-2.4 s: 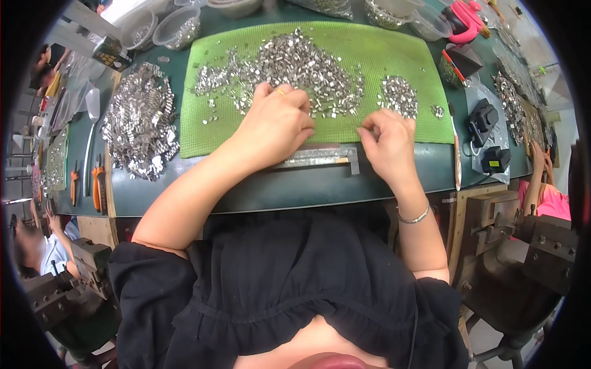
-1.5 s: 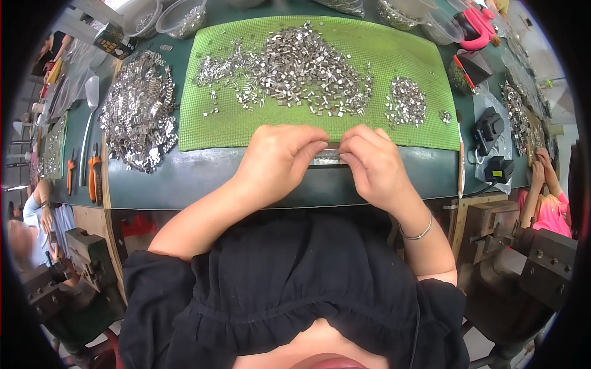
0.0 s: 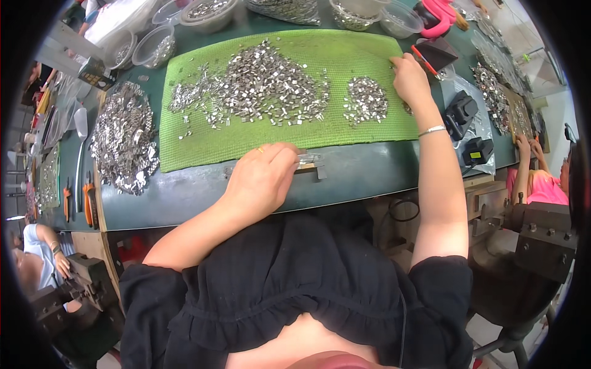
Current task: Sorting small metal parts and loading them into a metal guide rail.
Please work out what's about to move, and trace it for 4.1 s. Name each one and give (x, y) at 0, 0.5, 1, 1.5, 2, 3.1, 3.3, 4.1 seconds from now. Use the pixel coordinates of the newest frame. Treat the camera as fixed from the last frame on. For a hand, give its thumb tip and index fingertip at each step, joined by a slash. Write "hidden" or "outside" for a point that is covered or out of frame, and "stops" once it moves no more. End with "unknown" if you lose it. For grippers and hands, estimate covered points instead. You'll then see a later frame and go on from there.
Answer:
metal guide rail jig: (300, 167) (298, 167) (302, 166) (303, 164) (290, 166) (282, 166) (299, 162) (269, 170)
left hand: (290, 166)/(290, 162) (292, 161)/(290, 159) (292, 164)/(290, 160) (289, 167)/(291, 162) (312, 124)/(309, 117) (303, 118)/(302, 117) (291, 154)/(289, 152) (285, 166)/(282, 153)
right hand: (397, 67)/(393, 60) (393, 70)/(390, 66) (340, 158)/(342, 154) (330, 153)/(330, 154) (327, 152)/(327, 154) (310, 160)/(313, 159) (312, 161)/(313, 159) (286, 300)/(297, 283)

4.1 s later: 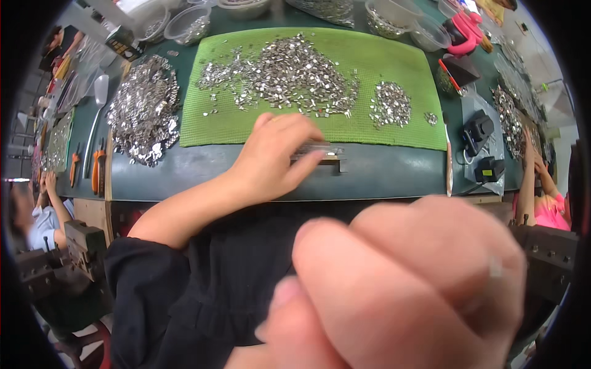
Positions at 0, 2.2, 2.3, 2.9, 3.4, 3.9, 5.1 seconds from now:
left hand: (316, 155)/(315, 141) (262, 132)/(254, 94) (263, 132)/(257, 94) (259, 162)/(259, 127) (245, 158)/(247, 140) (241, 116)/(240, 112) (283, 155)/(281, 150)
right hand: (321, 280)/(346, 257) (83, 360)/(86, 334) unknown

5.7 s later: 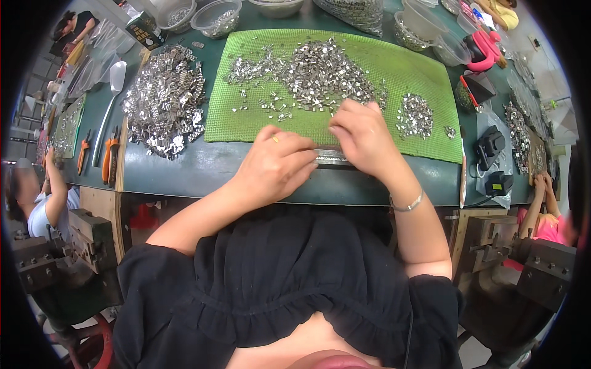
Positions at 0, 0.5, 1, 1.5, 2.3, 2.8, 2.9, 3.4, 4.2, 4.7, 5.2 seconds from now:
metal guide rail jig: (330, 159) (323, 158) (322, 157) (311, 156) (311, 156) (311, 156) (311, 156) (317, 155) (311, 157) stops
left hand: (308, 162)/(311, 152) (296, 115)/(294, 114) (266, 123)/(266, 114) (283, 145)/(288, 141) (291, 158)/(296, 151) (277, 122)/(283, 119) (276, 121)/(283, 119) (300, 152)/(300, 146) (302, 158)/(301, 153) (301, 163)/(301, 157) (278, 122)/(281, 114)
right hand: (336, 132)/(338, 131) (352, 156)/(353, 157) (343, 174)/(344, 159) (315, 112)/(307, 107) (325, 114)/(326, 111) (363, 132)/(363, 125) (362, 136)/(361, 129) (345, 150)/(345, 147) (325, 168)/(322, 159) (327, 177)/(321, 156) (303, 118)/(300, 119)

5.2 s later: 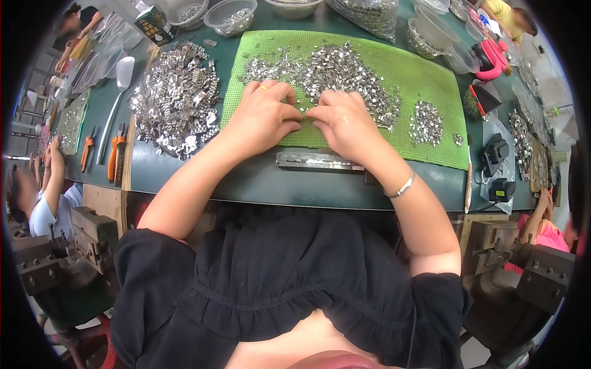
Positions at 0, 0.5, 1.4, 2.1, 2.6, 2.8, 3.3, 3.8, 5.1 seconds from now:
metal guide rail jig: (321, 162) (321, 162) (321, 162) (312, 160) (329, 160) (348, 167) (491, 255) (494, 237) (494, 239)
left hand: (292, 126)/(296, 117) (294, 120)/(298, 114) (313, 165)/(316, 158) (295, 175)/(305, 149) (284, 170)/(280, 152) (305, 166)/(303, 148) (493, 231)/(501, 222) (473, 268)/(500, 217) (486, 253)/(502, 216)
right hand: (318, 122)/(314, 123) (314, 114)/(314, 118) (337, 132)/(344, 136) (330, 170)/(334, 166) (365, 189)/(368, 156) (379, 203)/(387, 174) (469, 279)/(480, 278) (473, 302)/(491, 310) unknown

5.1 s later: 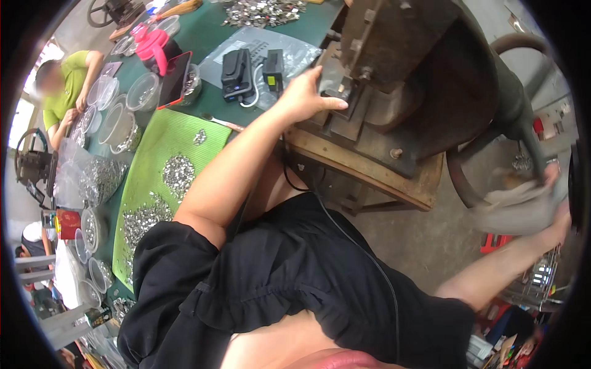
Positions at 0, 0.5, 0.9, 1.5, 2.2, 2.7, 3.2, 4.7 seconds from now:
metal guide rail jig: (336, 89) (340, 85) (343, 75) (308, 97) (194, 253) (195, 239) (197, 244) (193, 262)
dark press handwheel with rag: (517, 125) (518, 125) (516, 125) (509, 152) hidden hidden hidden hidden
left hand: (345, 108)/(317, 69) (348, 109)/(322, 70) (353, 107)/(329, 71) (302, 122)/(290, 110) (196, 272)/(169, 269) (193, 249)/(179, 241) (182, 294)/(159, 293) (159, 291)/(159, 294)
right hand: (566, 199)/(563, 169) (528, 212)/(543, 188) unknown

